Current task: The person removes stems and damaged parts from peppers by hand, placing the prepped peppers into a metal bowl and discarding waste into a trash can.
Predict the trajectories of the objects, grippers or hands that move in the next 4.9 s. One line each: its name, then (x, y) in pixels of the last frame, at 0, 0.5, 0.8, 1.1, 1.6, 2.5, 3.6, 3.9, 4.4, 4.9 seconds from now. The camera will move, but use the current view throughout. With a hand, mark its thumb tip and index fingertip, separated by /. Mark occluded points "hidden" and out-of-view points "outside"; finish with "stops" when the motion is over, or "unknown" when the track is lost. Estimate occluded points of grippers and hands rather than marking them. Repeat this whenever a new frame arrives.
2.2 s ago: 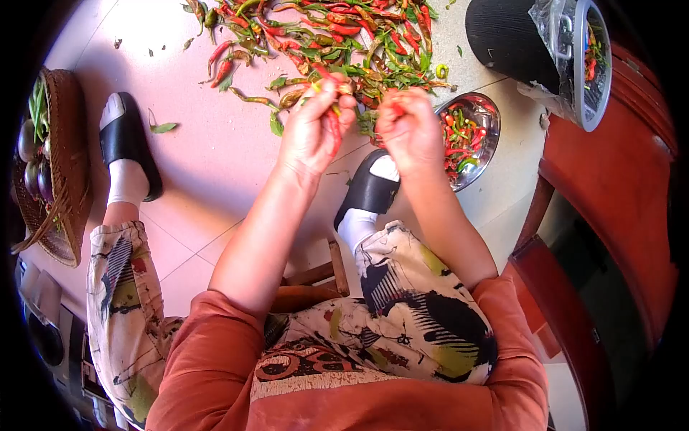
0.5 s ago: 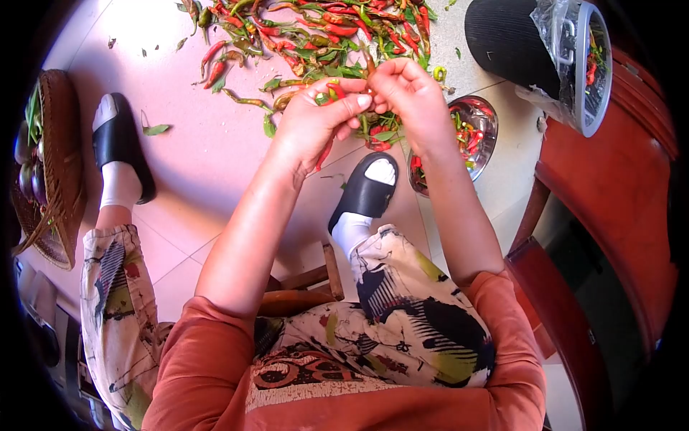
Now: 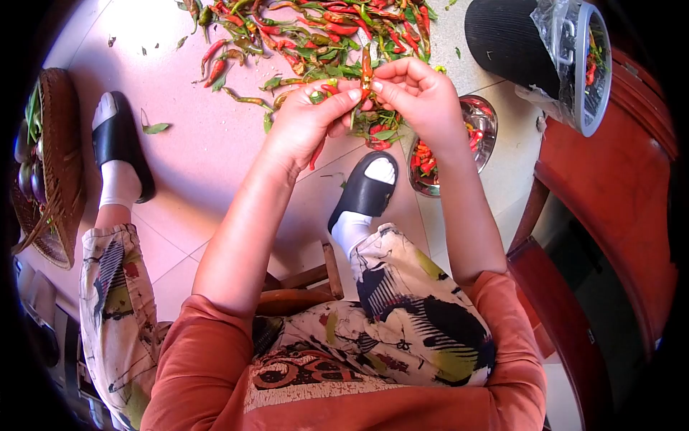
bunch of red chili peppers: (321, 99) (338, 100) (328, 126) (321, 127) (330, 111) (322, 121) (338, 124) (351, 129) (357, 124) (445, 160)
red chili with withered brown tip: (366, 78) (373, 76) (365, 95) (361, 101) (360, 107) (340, 93) (366, 103) (373, 108) hidden hidden
left hand: (357, 93)/(366, 93) (362, 100)/(362, 97) (344, 100)/(360, 100) (342, 98)/(356, 101) (354, 123)/(351, 128) (340, 92)/(348, 83) (350, 94)/(371, 84) (355, 87)/(383, 74) (364, 77)/(382, 79) (461, 171)/(454, 149)
right hand: (376, 86)/(376, 81) (379, 85)/(384, 85) (387, 90)/(392, 86) (396, 93)/(401, 51) (366, 132)/(370, 122) (406, 101)/(400, 92) (423, 125)/(409, 128) (365, 124)/(373, 110) (372, 128)/(379, 119) (432, 96)/(434, 96)

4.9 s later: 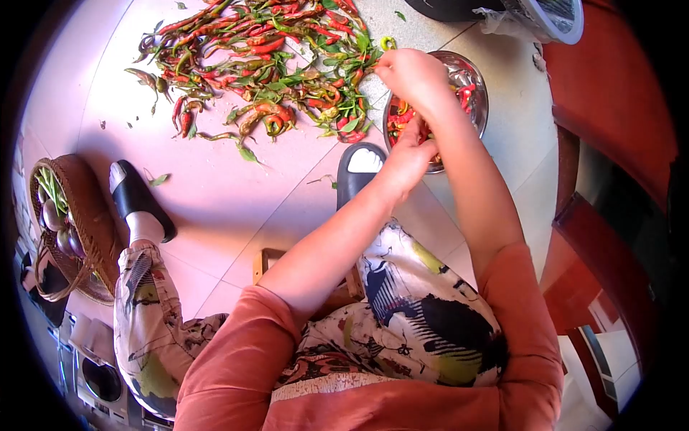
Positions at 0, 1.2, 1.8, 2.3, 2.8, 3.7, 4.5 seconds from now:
orange-yellow chili pepper: hidden (321, 86) (300, 107) (296, 97) (297, 99) (309, 127) (331, 136)
left hand: (441, 138)/(432, 117) (320, 102)/(316, 87) (301, 109)/(308, 90) (284, 99)/(288, 89) (296, 99)/(301, 92) (296, 121)/(310, 115) (323, 143)/(331, 145)
right hand: (380, 69)/(387, 68) (335, 75)/(331, 75) (346, 73)/(335, 76) (302, 102)/(300, 90) (305, 102)/(308, 97) unknown

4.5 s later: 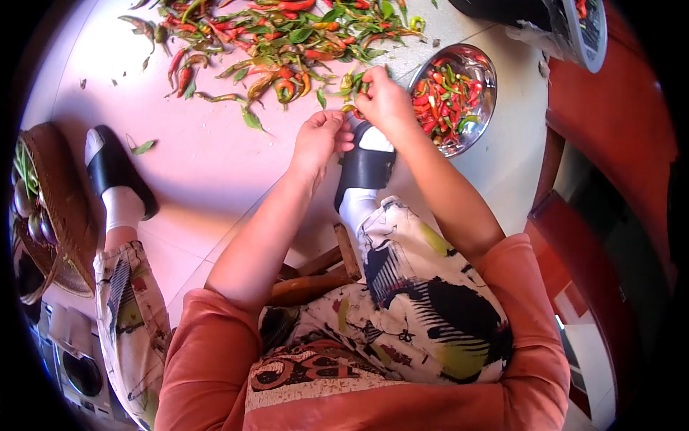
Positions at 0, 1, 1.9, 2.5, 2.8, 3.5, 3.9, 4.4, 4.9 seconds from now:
short red chili with green stem: hidden (359, 84) (364, 89) (333, 92) (381, 109) hidden hidden hidden hidden
red chili with long green stem: hidden (373, 113) (373, 113) (373, 113) (371, 112) (367, 111) (364, 78) (360, 78) (376, 62)
left hand: (340, 115)/(346, 117) (350, 88)/(355, 87) (352, 84)/(359, 89) (320, 93)/(337, 84) (382, 107)/(385, 99) (348, 116)/(349, 111) (351, 80)/(354, 71) (343, 70)/(356, 60) (349, 79)/(367, 57)
right hand: (357, 95)/(370, 81) (369, 86)/(363, 66) (371, 82)/(373, 81) (581, 34)/(579, 30) unknown

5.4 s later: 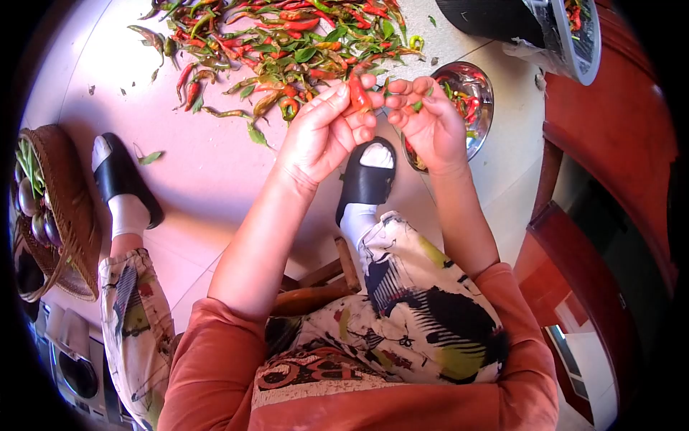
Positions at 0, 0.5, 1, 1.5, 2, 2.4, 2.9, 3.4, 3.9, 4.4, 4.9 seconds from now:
red chili with long green stem: (358, 95) (373, 99) (373, 106) hidden hidden hidden hidden hidden hidden hidden hidden
shriveled green-brown chili: (385, 100) (385, 100) (385, 100) (385, 100) (384, 88) (375, 74) (356, 93) hidden hidden hidden hidden
curved red chili pepper: (340, 93) (340, 93) (340, 93) (340, 93) (340, 93) (340, 93) (340, 93) (340, 93) (345, 93) (559, 27) hidden
orange-red tapered chili: (323, 74) (323, 74) (323, 74) (323, 74) (323, 74) (323, 74) (323, 74) (323, 74) (323, 74) (323, 74) (316, 91)
left hand: (341, 85)/(366, 81) (361, 94)/(370, 91) (367, 101)/(371, 108) (322, 102)/(328, 109) (355, 139)/(353, 149) (340, 109)/(351, 112) (333, 83)/(345, 77) (372, 146)/(378, 158) (345, 133)/(353, 141) (333, 127)/(341, 131) (338, 133)/(343, 140)
right hand: (427, 94)/(410, 89) (386, 100)/(384, 88) (381, 101)/(377, 100) unknown

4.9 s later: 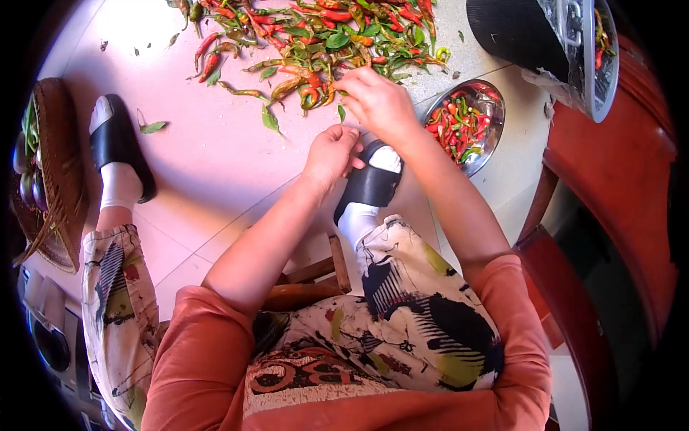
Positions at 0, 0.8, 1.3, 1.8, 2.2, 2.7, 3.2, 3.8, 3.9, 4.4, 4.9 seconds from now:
orange-red tapered chili: (342, 84) (388, 84) (373, 104) (601, 58) hidden hidden hidden hidden hidden hidden hidden
plump orange-red chili: (314, 80) (314, 80) (314, 80) (314, 80) (314, 80) (340, 55) (378, 67) (374, 99) (377, 101) (378, 116) (373, 90)
left hand: (355, 130)/(359, 138) (370, 92)/(380, 79) (356, 85)/(378, 101) (369, 115)/(382, 141) (368, 137)/(370, 154) (323, 88)/(334, 91) (362, 88)/(372, 78) (365, 95)/(373, 96) (368, 96)/(371, 97) (370, 115)/(377, 114) (368, 94)/(373, 79)
right hand: (347, 98)/(340, 87) (405, 78)/(404, 67) (398, 107)/(390, 92) (602, 72)/(605, 67) (329, 84)/(333, 69) (340, 72)/(338, 66) (403, 67)/(391, 55) (387, 109)/(384, 98) (384, 110)/(383, 100) (436, 106)/(429, 95) (372, 105)/(365, 95)

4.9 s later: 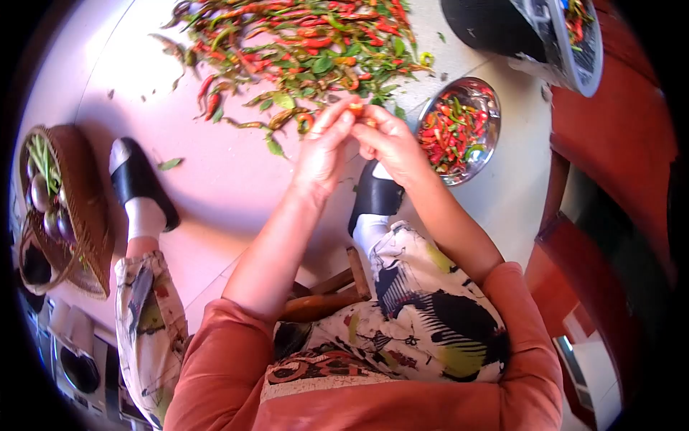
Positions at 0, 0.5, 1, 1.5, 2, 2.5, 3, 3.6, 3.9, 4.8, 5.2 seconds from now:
plump orange-red chili: (356, 109) (340, 143) (287, 174) hidden hidden hidden hidden hidden hidden hidden hidden
brownish-orange chili pepper: (279, 118) (279, 118) (279, 122) (308, 91) (366, 107) (357, 103) (352, 103) (350, 112) (356, 118) hidden hidden
left hand: (350, 115)/(354, 99) (336, 137)/(342, 139) (300, 158)/(305, 162) (293, 107)/(300, 103) (368, 119)/(368, 105) (346, 95)/(365, 85) (347, 102)/(354, 93) (336, 102)/(357, 104) (334, 110)/(364, 100) (420, 123)/(440, 126) (302, 145)/(313, 145)
right hand: (355, 124)/(349, 115) (349, 151)/(349, 147) (282, 124)/(278, 114) (316, 88)/(304, 82) (379, 99)/(379, 105) (375, 104)/(365, 100) (365, 110)/(358, 101) (394, 104)/(388, 98) (599, 37)/(608, 35) (463, 61)/(462, 45) (308, 134)/(300, 122)

